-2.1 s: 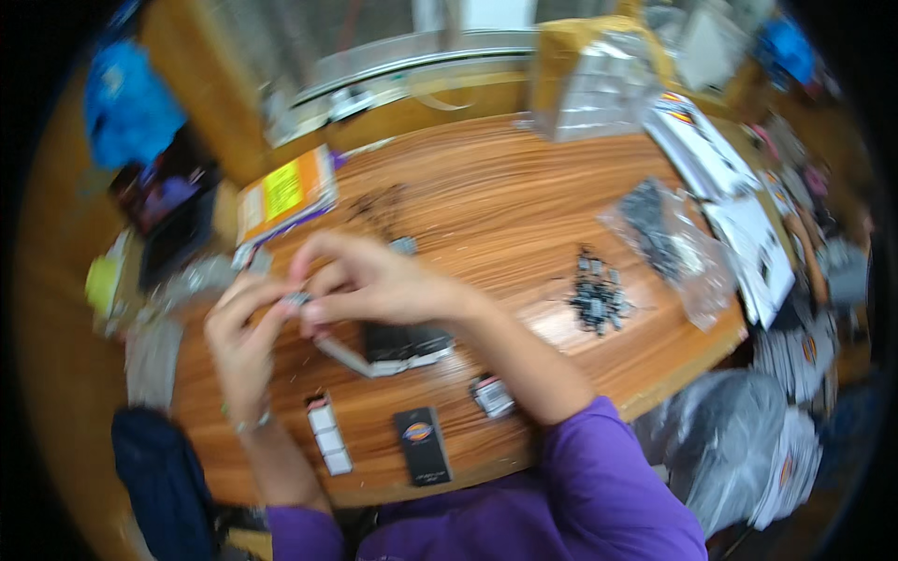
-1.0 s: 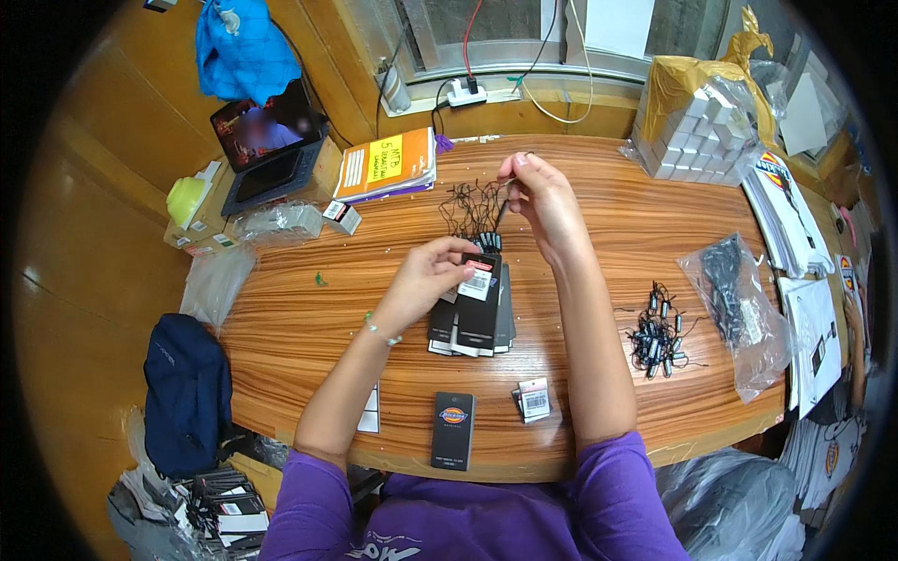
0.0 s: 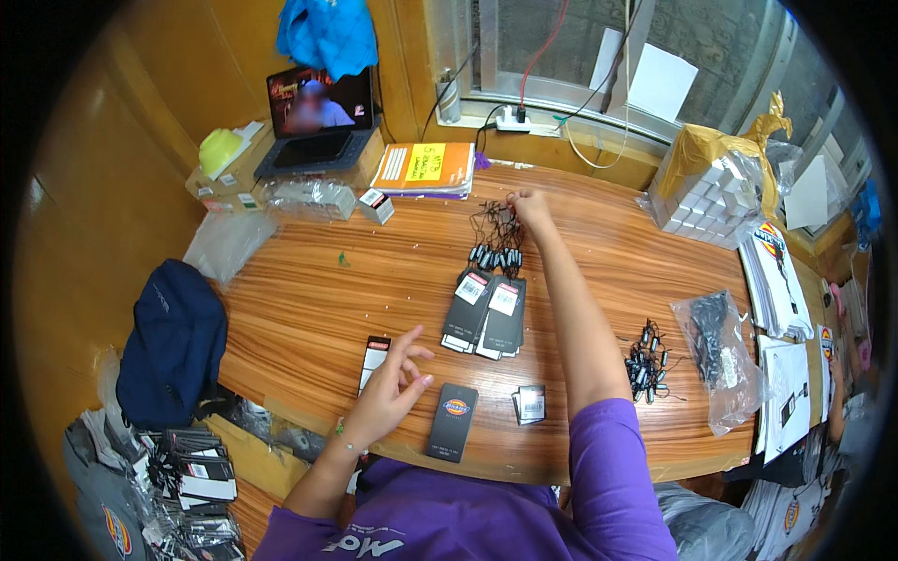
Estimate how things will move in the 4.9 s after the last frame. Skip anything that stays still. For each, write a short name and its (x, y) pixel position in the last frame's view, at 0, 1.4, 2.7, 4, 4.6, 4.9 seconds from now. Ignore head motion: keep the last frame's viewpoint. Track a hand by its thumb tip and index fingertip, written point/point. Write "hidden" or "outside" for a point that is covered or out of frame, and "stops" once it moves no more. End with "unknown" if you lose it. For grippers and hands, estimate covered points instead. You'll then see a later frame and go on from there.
black hang tag with barcode label: (452, 422) (465, 419) (519, 349) (482, 290) (465, 256) (470, 255)
black cord with plastic seal: hidden hidden (632, 349) (520, 257) hidden hidden
left hand: (430, 384)/(421, 331) (452, 412)/(452, 384) (516, 344)/(529, 333) (484, 273)/(491, 261) (470, 248)/(469, 237) (476, 252)/(475, 242)
right hand: (507, 195)/(504, 202) (523, 406)/(540, 385) (643, 342)/(639, 333) (626, 211)/(613, 206) (493, 254)/(498, 256) (494, 253)/(499, 253)

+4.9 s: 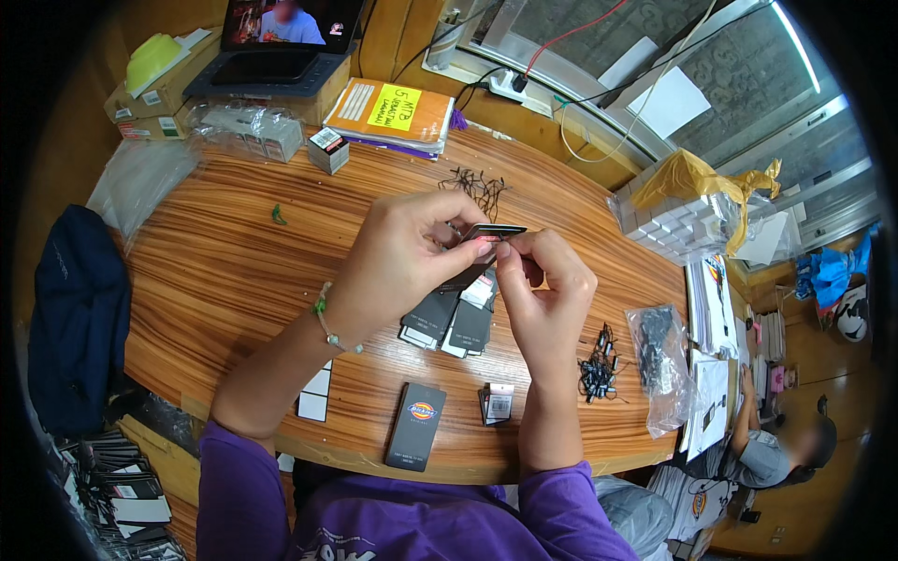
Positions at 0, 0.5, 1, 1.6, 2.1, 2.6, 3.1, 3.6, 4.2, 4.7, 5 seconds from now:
black hang tag with barcode label: (478, 252) (487, 247) (496, 249) (485, 267) (488, 266) (500, 246) (492, 265) (487, 290) (578, 308) (527, 315) (482, 358)
black cord with plastic seal: hidden hidden hidden hidden hidden (475, 299) (470, 300) (511, 290) (624, 276) (545, 299) (476, 300)
narrow white strip tag: (314, 386) (314, 386) (314, 386) (314, 386) (314, 386) (314, 386) (314, 386) (314, 386) (317, 373) (332, 360) (427, 315)
left hand: (483, 247)/(483, 235) (484, 255)/(481, 243) (484, 263)/(484, 250) (492, 271)/(492, 256) (491, 264)/(490, 251) (487, 259)/(485, 245) (482, 275)/(494, 256) (487, 289)/(489, 265) (315, 368)/(321, 316) (315, 340)/(313, 317) (402, 288)/(394, 267)
right hand: (505, 252)/(509, 253) (506, 257)/(510, 256) (508, 253)/(503, 262) (500, 263)/(517, 236) (497, 259)/(509, 226) (497, 248)/(511, 207) (516, 245)/(508, 248) (634, 226)/(624, 225) (671, 253)/(667, 211) (561, 283)/(555, 263) (478, 301)/(492, 273)

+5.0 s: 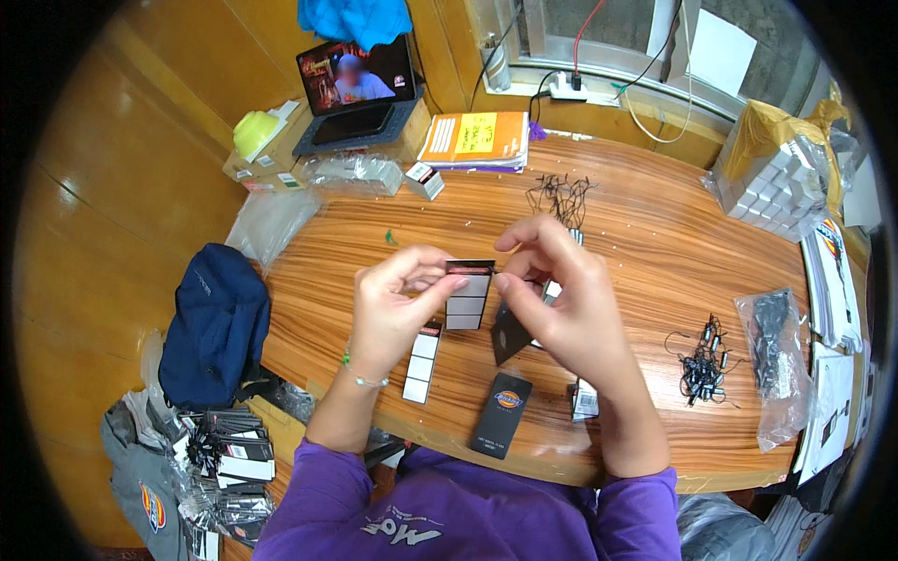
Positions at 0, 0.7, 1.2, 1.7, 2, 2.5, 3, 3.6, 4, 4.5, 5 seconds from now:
black hang tag with barcode label: (512, 330) (532, 316) (545, 319) (536, 318) (503, 299) (505, 304) (536, 279) (501, 269) (515, 319) (492, 332) (532, 282)
black cord with plastic seal: (502, 278) (529, 246) (532, 244) (526, 230) (546, 227) (582, 223) (567, 234) (480, 234) (491, 248) (498, 267) (534, 185)
narrow white strip tag: (467, 295) (524, 251) (529, 252) (501, 235) (462, 223) hidden hidden hidden hidden (471, 330) hidden
left hand: (461, 278)/(453, 262) (501, 266)/(504, 247) (510, 263)/(517, 241) (496, 266)/(509, 242) (500, 268)/(516, 244) (494, 262)/(506, 253) (522, 260)/(522, 237) (478, 240)/(478, 221) (484, 254)/(492, 234) (488, 266)/(495, 255) (514, 245)/(483, 188)
right hand: (507, 279)/(511, 253) (538, 256)/(543, 225) (539, 256)/(545, 223) (538, 231)/(525, 216) (540, 224)/(534, 225) (651, 185)/(639, 182) (639, 204)/(621, 193) (527, 246)/(529, 221) (521, 255)/(531, 231) (508, 269)/(519, 249) (547, 192)/(523, 227)

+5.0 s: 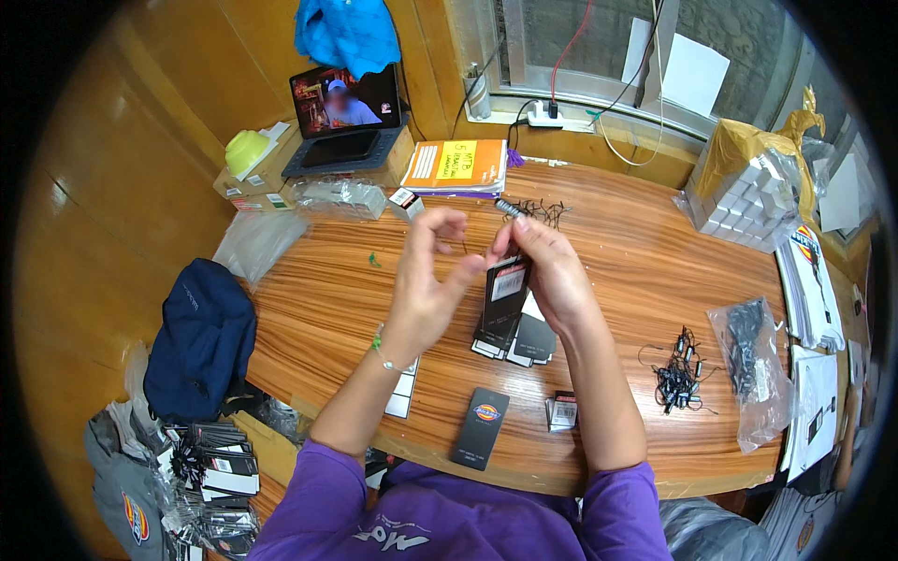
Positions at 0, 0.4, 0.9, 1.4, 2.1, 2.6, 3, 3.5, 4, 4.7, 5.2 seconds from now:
black cord with plastic seal: (508, 209) (556, 221) (530, 228) (521, 252) hidden hidden hidden hidden hidden hidden hidden
black Dickies hang tag: (480, 428) (480, 428) (480, 428) (480, 428) (480, 428) (479, 427) (477, 426) (493, 423) (509, 423) (528, 401) (520, 299)
small white barcode tag: (563, 412) (563, 412) (563, 412) (563, 412) (563, 412) (569, 409) (563, 411) (495, 421) (511, 419) (525, 399) (518, 292)
black cord with plastic seal: hidden hidden hidden hidden hidden hidden hidden hidden (704, 402) (543, 357) (530, 253)
left hand: (489, 264)/(461, 212) (509, 268)/(511, 237) (503, 293)/(500, 262) (480, 375)/(484, 313) (429, 513)/(470, 501) (476, 431)/(480, 384) (471, 416)/(478, 388) (484, 414)/(488, 386) (500, 414)/(507, 395) (528, 388)/(542, 373) (518, 275)/(523, 257)
right hand: (520, 215)/(497, 247) (574, 194)/(551, 205) (537, 168)/(526, 185) (517, 199)/(520, 209) (572, 343)/(575, 336) (571, 416)/(578, 392) (567, 410)/(570, 399) (695, 399)/(695, 396) (721, 397)/(726, 395) (621, 342)/(606, 329) (625, 211)/(606, 212)

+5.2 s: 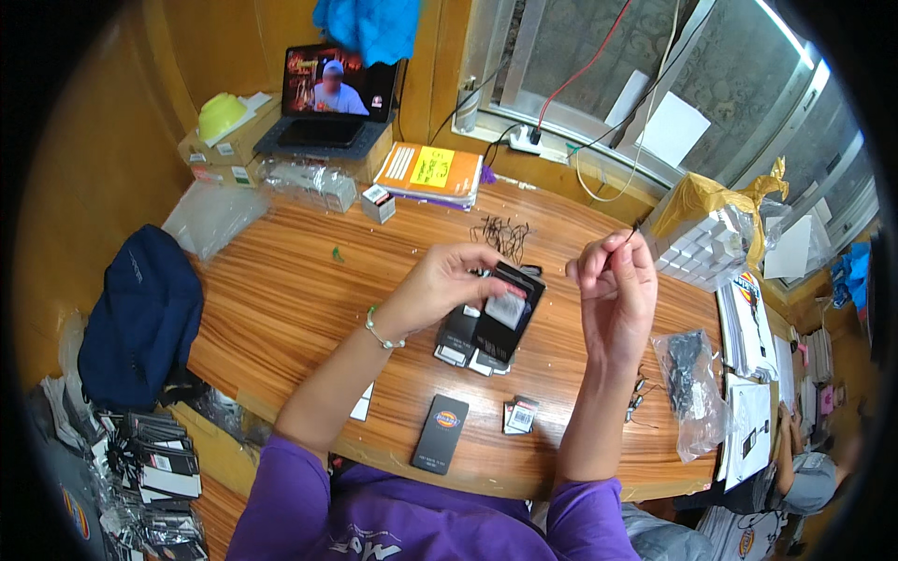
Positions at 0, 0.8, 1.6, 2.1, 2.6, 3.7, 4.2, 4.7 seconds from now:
black Dickies hang tag: (507, 311) (498, 264) (498, 262) (486, 280) (510, 278) (545, 329) (481, 346) (492, 338)
small white barcode tag: (507, 304) (500, 262) hidden hidden hidden hidden hidden hidden
black cord with plastic seal: (532, 271) hidden hidden (512, 286) hidden (536, 327) hidden hidden
narrow white strip tag: (362, 403) (362, 403) (362, 403) (362, 403) (362, 403) (373, 375) (485, 312) (520, 308)
left hand: (504, 289)/(509, 273) (498, 260)/(493, 253) (497, 276)/(487, 264) (497, 277)/(491, 267) (499, 282)/(508, 270) (361, 371)/(365, 336) (440, 303)/(435, 283) (469, 300)/(473, 270)
right hand: (622, 247)/(607, 245) (514, 266)/(517, 267) (509, 265)/(508, 276) (513, 261)/(523, 257) (520, 264)/(515, 264) (558, 270)/(551, 237) (482, 298)/(491, 273) (506, 289)/(520, 260)

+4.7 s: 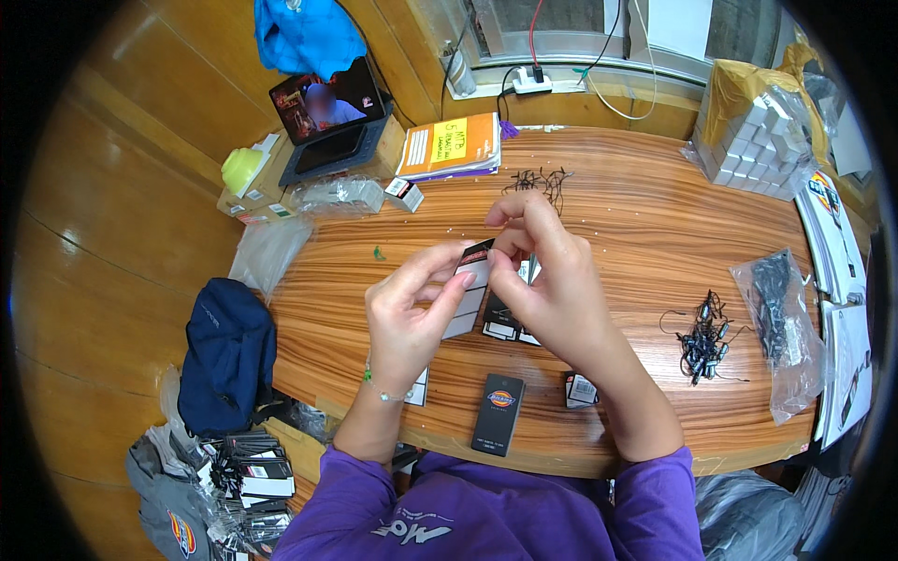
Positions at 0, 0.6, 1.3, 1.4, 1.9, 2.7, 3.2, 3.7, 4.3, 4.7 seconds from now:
black Dickies hang tag: (489, 316) (503, 303) (506, 318) (503, 312) (477, 306) (445, 299) (438, 305) (473, 331) (488, 324) (467, 302)
black cord with plastic seal: hidden hidden (507, 266) (506, 259) (514, 232) (485, 258) (425, 289) (429, 280) (447, 285) (454, 280)
narrow white strip tag: (467, 288) (428, 232) (514, 300) (527, 299) (485, 280) (473, 265) (471, 304) (468, 335) hidden hidden
left hand: (469, 277)/(462, 245) (463, 273)/(484, 253) (513, 303)/(491, 256) (520, 319)/(502, 262) (474, 284)/(464, 270) (459, 303)/(437, 271) (441, 291)/(433, 277) (440, 290)/(430, 271) (447, 290)/(441, 276) (447, 287)/(444, 276)
right hand: (497, 257)/(498, 222) (502, 215)/(495, 219) (545, 197)/(536, 204) (547, 194)/(538, 200) (554, 174)/(547, 181) (490, 214)/(494, 220) (486, 235)/(482, 226) (466, 282)/(463, 255) (467, 281)/(468, 257) (461, 275)/(471, 261)

